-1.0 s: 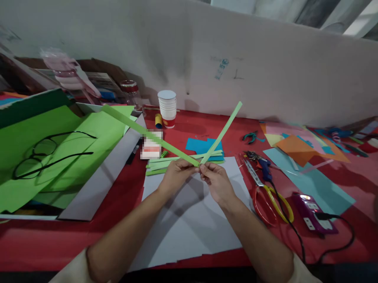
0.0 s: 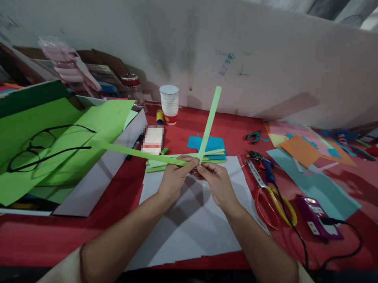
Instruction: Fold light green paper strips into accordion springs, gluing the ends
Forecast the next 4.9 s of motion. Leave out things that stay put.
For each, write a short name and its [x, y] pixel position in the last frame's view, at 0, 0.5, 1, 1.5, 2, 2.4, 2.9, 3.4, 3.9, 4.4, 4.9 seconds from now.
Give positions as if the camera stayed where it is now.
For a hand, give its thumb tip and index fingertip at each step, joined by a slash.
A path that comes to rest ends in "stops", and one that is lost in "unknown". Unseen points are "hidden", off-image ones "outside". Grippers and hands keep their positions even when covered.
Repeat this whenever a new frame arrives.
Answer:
left hand: [198, 160]/[198, 165] [199, 161]/[200, 165] [198, 161]/[200, 163] [198, 169]/[199, 162] [199, 162]/[198, 163] [198, 162]/[196, 163] [199, 165]/[197, 164] [199, 165]/[197, 161] [201, 165]/[198, 162] [199, 162]/[196, 159] [198, 160]/[197, 161]
right hand: [197, 166]/[194, 167] [201, 162]/[198, 165] [200, 163]/[200, 163] [203, 162]/[204, 162] [199, 163]/[199, 161] [199, 163]/[198, 162] [199, 163]/[199, 163] [201, 163]/[202, 162] [199, 166]/[200, 162] [197, 167]/[196, 161] [199, 162]/[199, 164]

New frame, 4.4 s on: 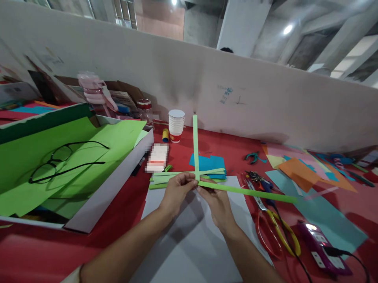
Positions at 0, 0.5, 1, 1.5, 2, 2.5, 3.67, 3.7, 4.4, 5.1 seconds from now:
left hand: [201, 181]/[198, 177] [201, 178]/[199, 179] [202, 181]/[198, 187] [202, 181]/[200, 188] [204, 184]/[203, 185] [200, 180]/[198, 183] [200, 185]/[198, 181] [201, 186]/[198, 181] [201, 181]/[198, 179] [203, 183]/[204, 180]
right hand: [199, 185]/[199, 179] [201, 181]/[200, 182] [201, 182]/[200, 183] [202, 180]/[203, 187] [207, 177]/[208, 184] [203, 181]/[201, 179] [204, 182]/[204, 183] [204, 182]/[203, 184] [201, 185]/[200, 178] [203, 182]/[203, 182]

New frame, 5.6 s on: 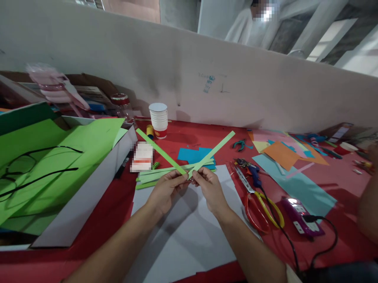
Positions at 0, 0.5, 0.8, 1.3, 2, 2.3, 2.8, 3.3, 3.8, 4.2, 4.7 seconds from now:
right hand: [193, 171]/[194, 178] [188, 177]/[189, 176] [191, 175]/[189, 175] [193, 174]/[193, 175] [191, 175]/[191, 180] [190, 178]/[191, 183] [192, 176]/[192, 179] [190, 176]/[189, 180] [190, 176]/[189, 176] [191, 175]/[192, 178] [188, 179]/[189, 175]

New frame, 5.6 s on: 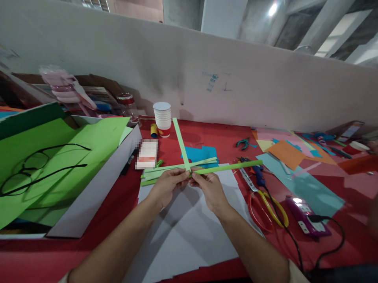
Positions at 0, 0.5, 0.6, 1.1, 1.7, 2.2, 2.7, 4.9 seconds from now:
left hand: [192, 171]/[193, 174] [192, 173]/[188, 178] [192, 173]/[187, 178] [189, 172]/[181, 179] [189, 172]/[186, 172] [190, 172]/[188, 172] [190, 173]/[184, 171] [177, 191]/[177, 184]
right hand: [192, 172]/[191, 172] [193, 171]/[194, 179] [193, 170]/[194, 181] [186, 179]/[187, 177] [189, 176]/[186, 171] [190, 176]/[187, 172] [191, 174]/[189, 173] [196, 173]/[199, 172]

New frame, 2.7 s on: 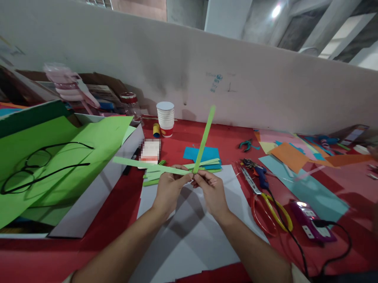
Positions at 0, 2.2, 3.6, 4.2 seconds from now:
left hand: [194, 174]/[188, 173] [181, 193]/[181, 186] [193, 173]/[193, 172] [195, 175]/[192, 176]
right hand: [195, 175]/[192, 175] [200, 175]/[202, 173] [195, 176]/[195, 170] [196, 174]/[195, 178]

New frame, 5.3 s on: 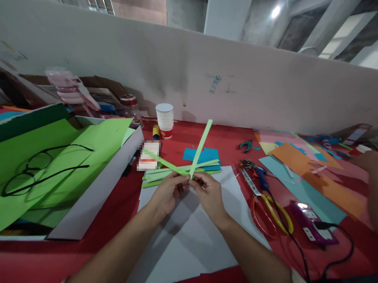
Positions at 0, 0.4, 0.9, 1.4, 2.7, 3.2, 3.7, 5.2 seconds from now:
left hand: [191, 177]/[186, 178] [191, 177]/[187, 176] [191, 176]/[185, 175] [192, 176]/[187, 176] [193, 181]/[190, 175] [193, 180]/[187, 177] [191, 178]/[187, 172] [194, 176]/[195, 181]
right hand: [191, 181]/[189, 176] [191, 180]/[188, 176] [201, 172]/[199, 175] [192, 178]/[192, 175] [195, 176]/[194, 176] [191, 181]/[191, 176] [191, 179]/[187, 176] [195, 178]/[193, 178]

